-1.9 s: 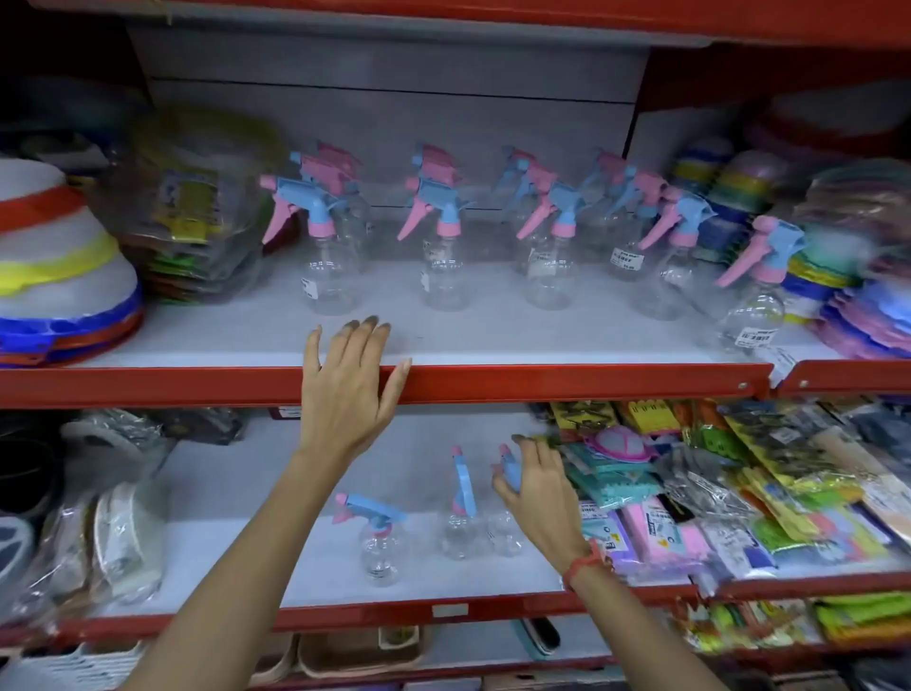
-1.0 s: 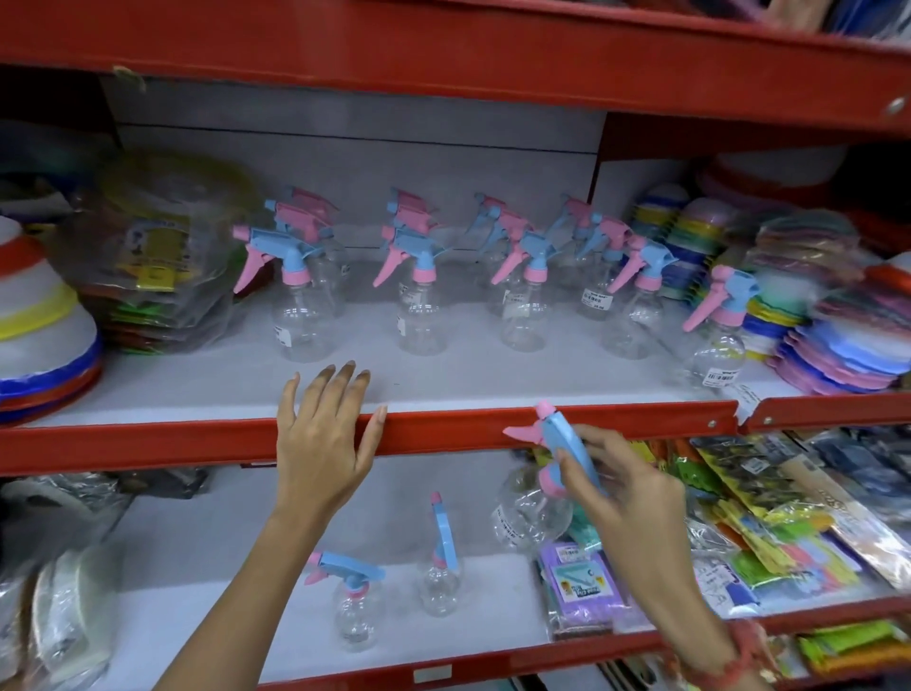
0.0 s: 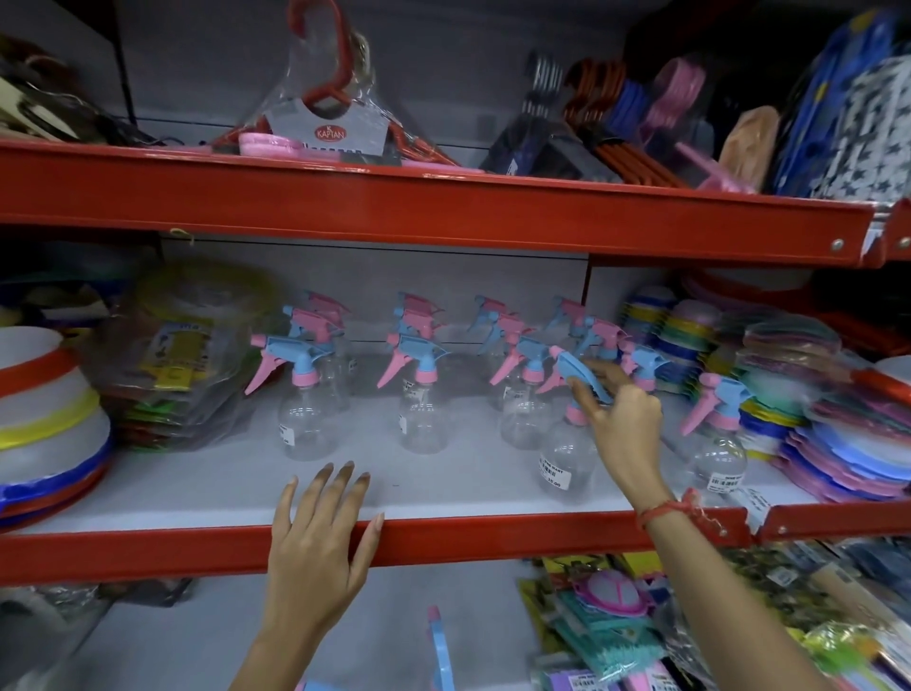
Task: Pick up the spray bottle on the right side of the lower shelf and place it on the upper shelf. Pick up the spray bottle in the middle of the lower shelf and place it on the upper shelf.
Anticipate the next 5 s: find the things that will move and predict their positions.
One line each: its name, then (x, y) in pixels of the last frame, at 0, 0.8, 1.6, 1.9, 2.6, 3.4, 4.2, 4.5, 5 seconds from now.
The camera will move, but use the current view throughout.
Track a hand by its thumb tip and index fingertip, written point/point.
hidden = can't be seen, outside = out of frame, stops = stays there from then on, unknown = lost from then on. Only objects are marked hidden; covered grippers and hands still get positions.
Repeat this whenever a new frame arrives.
clear spray bottle with blue and pink trigger: (440, 658) (440, 658) (440, 658) outside (416, 625) (429, 436) stops
clear spray bottle with blue and pink trigger: (316, 685) (316, 685) (316, 685) (316, 685) (316, 685) (316, 685) (316, 685) (316, 685) outside
left hand: (374, 512)/(362, 487) (374, 515)/(360, 488) (369, 517)/(358, 485) (370, 518)/(359, 485) (367, 526)/(362, 493) (371, 526)/(365, 494) (359, 538)/(353, 489) (286, 536)/(274, 479) (234, 536)/(227, 485)
right hand: (575, 376)/(585, 362) (547, 474)/(572, 420) (457, 628)/(460, 601) (427, 663)/(440, 630) (438, 587)/(451, 549) (431, 387)/(446, 371) (416, 483)/(448, 423) (395, 509)/(419, 461) outside/(328, 666)

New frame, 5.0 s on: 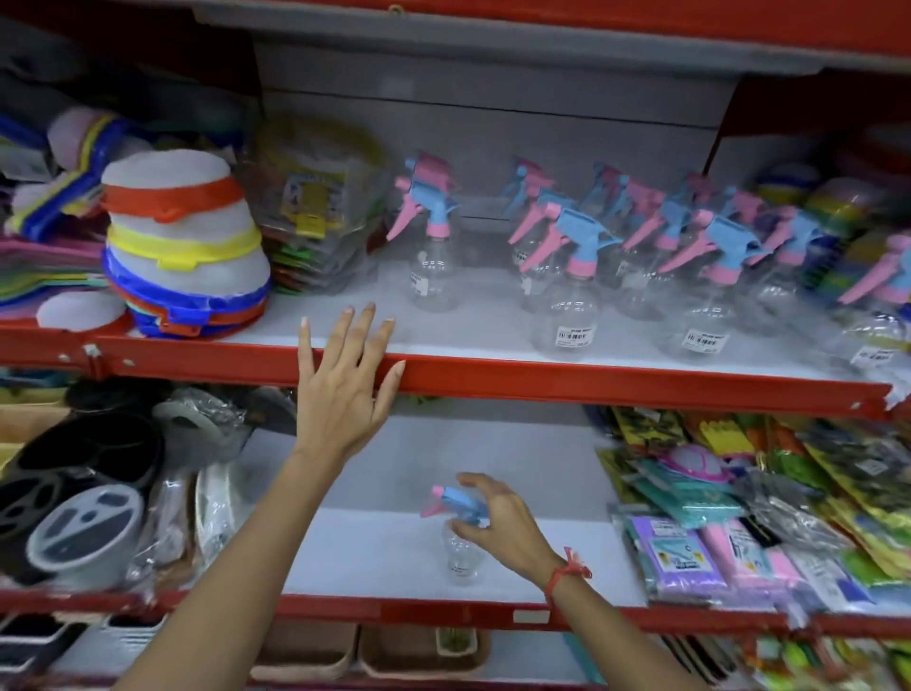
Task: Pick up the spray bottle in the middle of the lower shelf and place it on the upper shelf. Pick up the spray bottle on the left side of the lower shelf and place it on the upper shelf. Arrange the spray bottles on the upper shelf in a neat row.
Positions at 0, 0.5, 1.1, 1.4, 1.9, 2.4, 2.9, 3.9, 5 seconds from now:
clear spray bottle with blue and pink trigger: (461, 534) (456, 504) (445, 237) (432, 257) (433, 275) stops
clear spray bottle with blue and pink trigger: (880, 313) (880, 313) (880, 313) (880, 313) (880, 313) (880, 313) (880, 313) (872, 314) (853, 311)
left hand: (397, 360)/(383, 319) (396, 356)/(386, 316) (397, 358)/(383, 317) (399, 360)/(385, 314) (399, 359)/(385, 314) (397, 362)/(385, 315) (409, 355)/(388, 312) (854, 310)/(818, 318) (702, 310)/(705, 308)
right hand: (450, 522)/(458, 481) (450, 485)/(457, 466) (457, 199)/(476, 197) (426, 220)/(451, 223) (413, 290)/(457, 252) (423, 312)/(436, 262) (456, 315)/(469, 255) outside (800, 325)/(775, 315)

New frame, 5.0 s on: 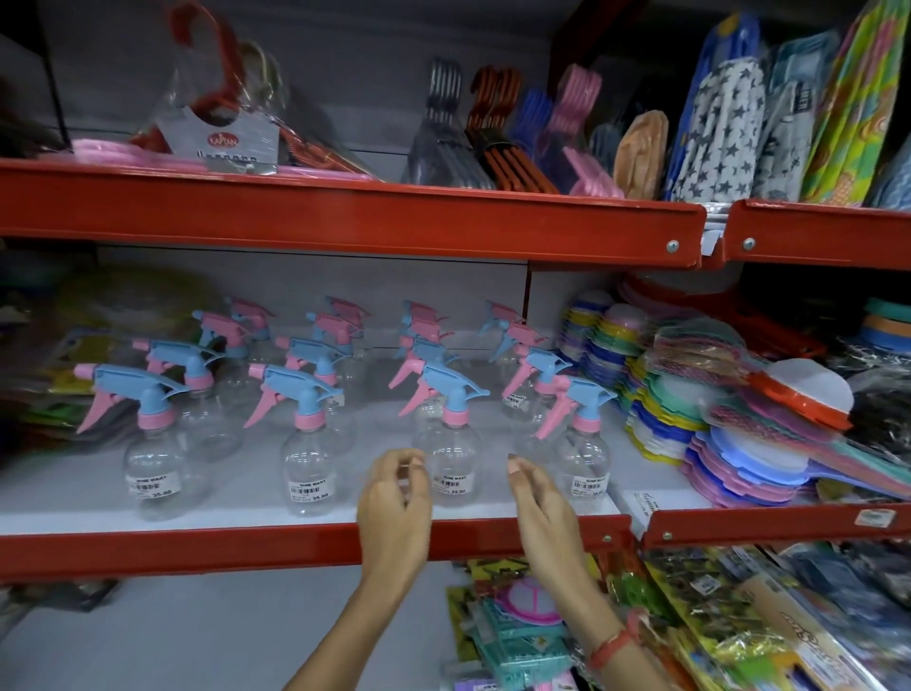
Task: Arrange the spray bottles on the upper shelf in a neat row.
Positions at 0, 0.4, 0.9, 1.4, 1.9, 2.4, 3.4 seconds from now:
clear spray bottle with blue and pink trigger: (453, 435) (453, 437) (435, 440) stops
clear spray bottle with blue and pink trigger: (307, 440) (307, 440) (307, 440) (307, 440) (305, 443) (284, 443) (265, 444)
left hand: (416, 458)/(428, 453) (412, 431)/(434, 442) (391, 434)/(420, 443) (344, 448)/(380, 472) (235, 442)/(282, 465) (199, 449)/(264, 464) (23, 444)/(120, 472)
right hand: (510, 466)/(503, 453) (485, 439)/(462, 457) (466, 441)/(447, 461) (449, 442)/(444, 431) (333, 443)/(339, 481) (320, 449)/(310, 455) (146, 436)/(153, 511)

